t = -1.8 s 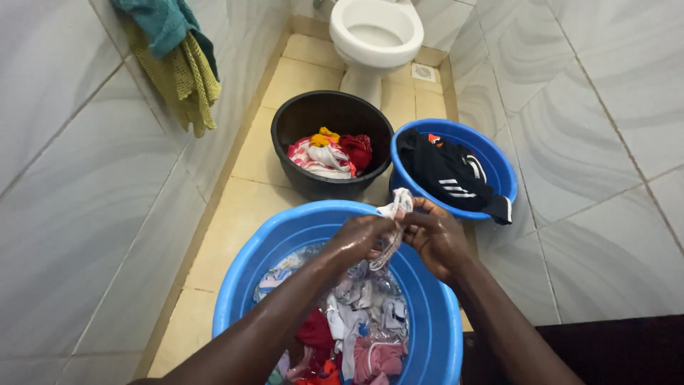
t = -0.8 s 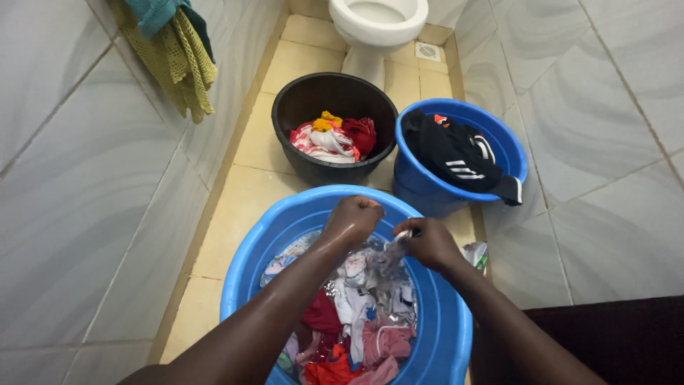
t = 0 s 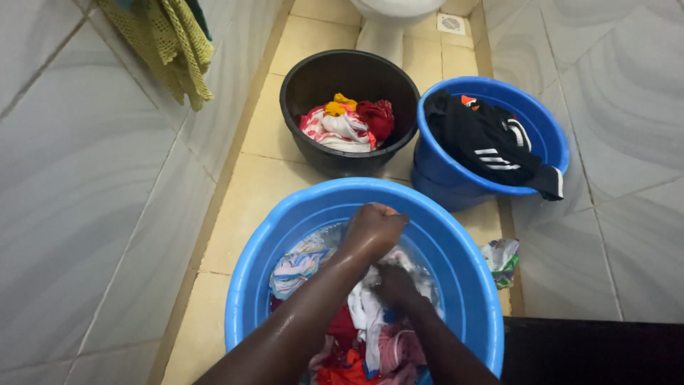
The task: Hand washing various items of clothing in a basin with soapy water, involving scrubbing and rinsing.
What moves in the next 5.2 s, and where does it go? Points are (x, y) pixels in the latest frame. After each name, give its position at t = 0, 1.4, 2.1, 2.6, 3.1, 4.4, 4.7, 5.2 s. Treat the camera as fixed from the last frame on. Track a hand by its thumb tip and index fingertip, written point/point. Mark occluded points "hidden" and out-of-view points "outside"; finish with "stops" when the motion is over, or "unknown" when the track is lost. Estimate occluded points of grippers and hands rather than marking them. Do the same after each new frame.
small white garment with pink and blue stripes: (393, 263) (391, 266) (422, 236) (370, 253) (404, 258) (364, 261) (373, 258) (392, 220)
left hand: (403, 219)/(398, 223) (379, 215)/(401, 235) (431, 222)/(433, 232) (403, 221)/(393, 235) (406, 230)/(417, 255) (373, 198)/(371, 215) (380, 198)/(383, 214) (392, 187)/(393, 203)
right hand: (370, 288)/(375, 267) (398, 225)/(396, 228) (416, 191)/(406, 216) (350, 250)/(358, 266) (406, 236)/(399, 240) (360, 274)/(372, 256) (363, 278)/(370, 272) (398, 239)/(384, 206)

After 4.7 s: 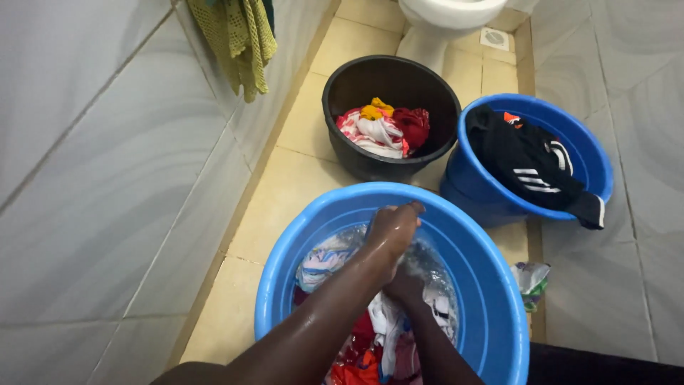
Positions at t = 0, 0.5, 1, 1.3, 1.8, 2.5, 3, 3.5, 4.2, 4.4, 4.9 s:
small white garment with pink and blue stripes: (398, 267) (429, 233) (464, 242) (464, 228) (446, 221) (408, 251) (405, 264) (439, 239) (454, 248) (460, 249) (473, 253)
left hand: (423, 210)/(422, 226) (438, 201)/(433, 216) (481, 204)/(457, 240) (490, 213)/(441, 245) (472, 207)/(449, 236) (419, 236)/(413, 247) (416, 237)/(410, 241) (414, 214)/(438, 238) (443, 211)/(469, 223) (458, 220)/(486, 220) (488, 234)/(489, 238)
right hand: (380, 286)/(387, 281) (431, 252)/(420, 218) (468, 258)/(481, 209) (461, 251)/(470, 216) (459, 238)/(453, 223) (413, 242)/(406, 234) (401, 286)/(407, 283) (441, 254)/(431, 217) (486, 216)/(484, 193) (503, 202)/(477, 191) (471, 225)/(453, 206)

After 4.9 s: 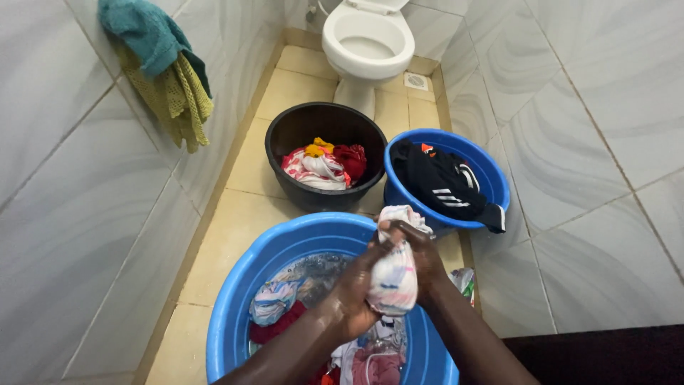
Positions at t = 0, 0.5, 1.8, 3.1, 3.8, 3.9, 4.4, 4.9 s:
small white garment with pink and blue stripes: (395, 262) (393, 270) (404, 278) (382, 238) (382, 246) (383, 246) (387, 248) (384, 273)
left hand: (395, 244)/(406, 248) (402, 296)/(415, 294) (413, 275)/(428, 282) (377, 269)/(365, 251) (374, 238)/(375, 244) (376, 236)/(375, 241) (381, 230)/(383, 247) (382, 227)/(374, 240)
right hand: (393, 239)/(380, 224) (389, 235)/(400, 184) (408, 229)/(412, 227) (366, 227)/(381, 231) (395, 233)/(398, 226) (395, 228)/(397, 228) (417, 243)/(416, 211) (388, 276)/(392, 257)

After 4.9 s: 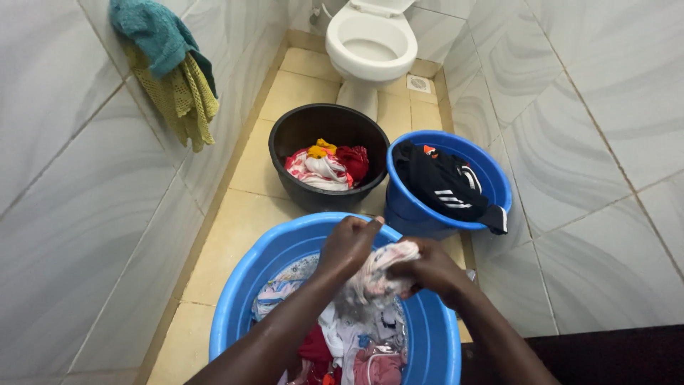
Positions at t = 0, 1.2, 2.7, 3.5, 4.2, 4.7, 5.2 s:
small white garment with pink and blue stripes: (385, 269) (321, 167) stops
white sock with blue trim: (342, 337) (342, 337) (354, 307) (354, 293) (362, 295) (376, 269) (402, 231)
left hand: (383, 223)/(375, 237) (361, 211)/(358, 228) (367, 218)/(367, 231) (372, 229)/(373, 244) (358, 254)/(373, 257) (375, 246)/(387, 262) (394, 247)/(388, 230)
right hand: (388, 272)/(393, 254) (369, 307)/(378, 296) (359, 306)/(357, 306) (352, 303)/(357, 293) (367, 234)/(371, 238) (383, 220)/(381, 247) (405, 241)/(409, 215)

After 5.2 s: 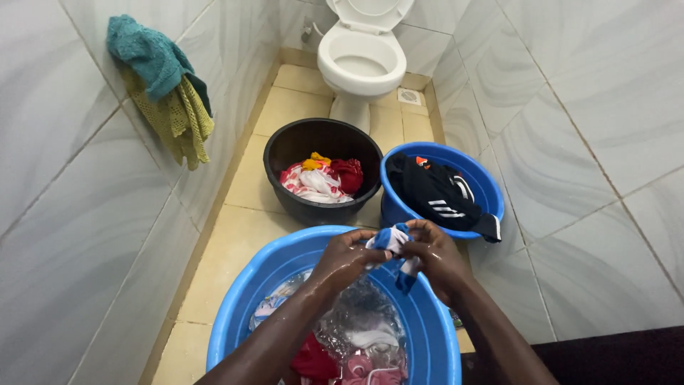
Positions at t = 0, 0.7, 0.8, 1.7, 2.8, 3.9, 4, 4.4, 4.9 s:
white sock with blue trim: (393, 246) (388, 232) (391, 233) (391, 240) (357, 310) (344, 303) (360, 283) (379, 259) (399, 245)
left hand: (389, 259)/(382, 242) (366, 251)/(362, 238) (363, 253)/(359, 239) (379, 237)/(383, 224) (371, 249)/(370, 253) (365, 286)/(370, 262) (355, 263)/(375, 261) (371, 238)/(368, 256) (383, 249)/(377, 225)
right hand: (400, 253)/(402, 227) (429, 235)/(426, 220) (429, 230)/(428, 214) (405, 233)/(406, 219) (362, 330)/(353, 319) (321, 305)/(337, 292) (340, 271)/(352, 279) (367, 243)/(369, 264) (413, 243)/(412, 227)

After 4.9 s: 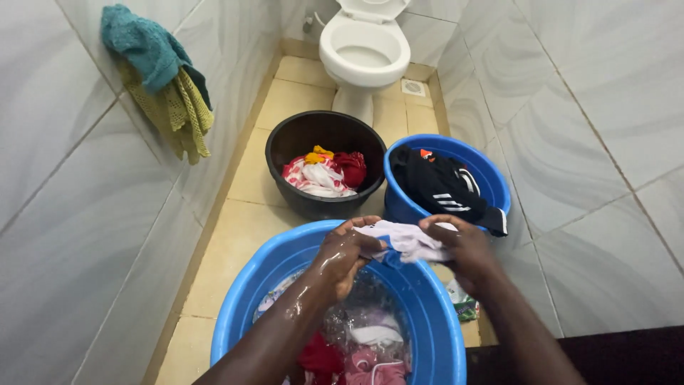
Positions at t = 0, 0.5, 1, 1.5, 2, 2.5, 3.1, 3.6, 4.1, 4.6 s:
white sock with blue trim: (404, 241) (397, 246) (395, 230) (404, 248) (403, 252) (392, 245) (391, 245) (379, 259) (362, 302) (358, 297)
left hand: (388, 245)/(381, 220) (372, 247)/(367, 234) (403, 246)/(388, 208) (395, 228)/(399, 236) (409, 249)/(401, 234) (396, 235)/(388, 225) (397, 231)/(393, 225) (385, 226)/(367, 232) (365, 227)/(374, 242) (383, 228)/(383, 235)
right hand: (418, 239)/(417, 223) (425, 218)/(422, 204) (410, 238)/(397, 205) (431, 243)/(427, 200) (419, 217)/(426, 208) (415, 236)/(412, 218) (414, 238)/(406, 212) (379, 266)/(377, 262) (343, 328)/(357, 320) (362, 311)/(362, 289)

